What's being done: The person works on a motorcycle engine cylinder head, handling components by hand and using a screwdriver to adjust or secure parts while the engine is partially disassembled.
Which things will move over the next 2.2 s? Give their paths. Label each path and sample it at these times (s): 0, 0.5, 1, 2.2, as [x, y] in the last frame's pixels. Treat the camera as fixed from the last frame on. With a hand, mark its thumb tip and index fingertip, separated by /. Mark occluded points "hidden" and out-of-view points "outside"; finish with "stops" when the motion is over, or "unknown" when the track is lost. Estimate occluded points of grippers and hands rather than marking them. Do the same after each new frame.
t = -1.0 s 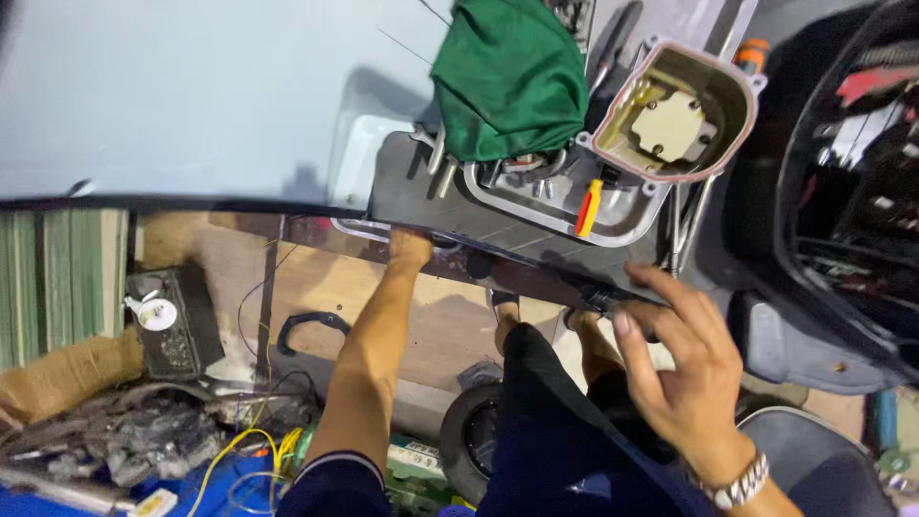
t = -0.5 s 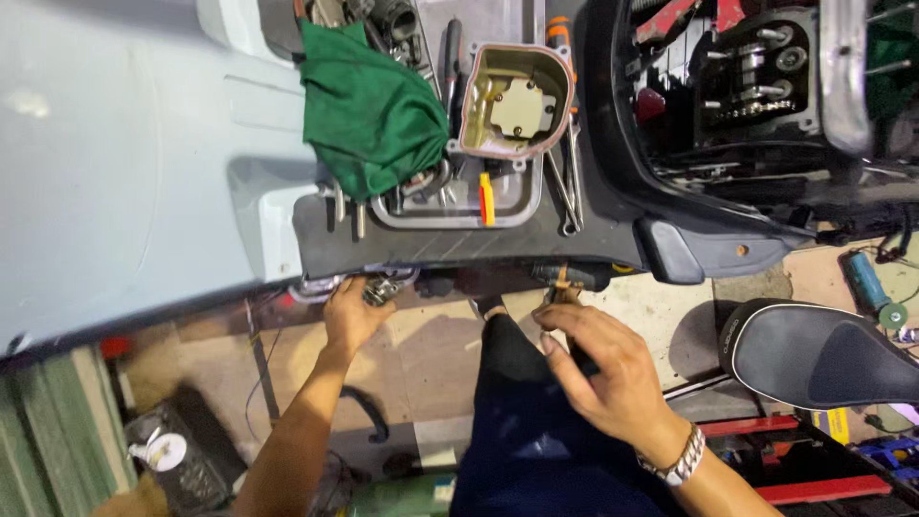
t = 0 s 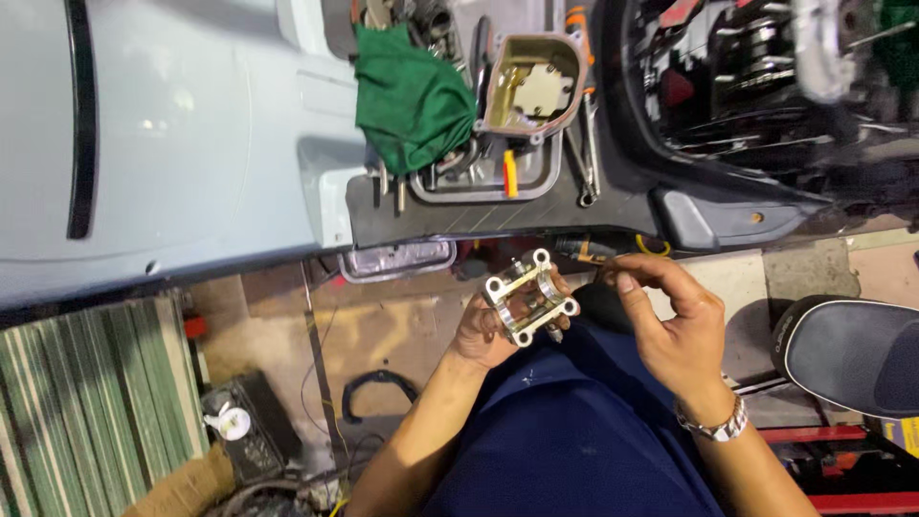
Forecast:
metal camshaft holder with rocker arms: [531, 297] [628, 210] [695, 80] [660, 100]
left hand: [495, 323]/[555, 272] [599, 233]/[626, 186] [691, 130]/[681, 61] [636, 111]/[676, 75]
right hand: [623, 277]/[620, 261] [801, 222]/[800, 218] outside outside

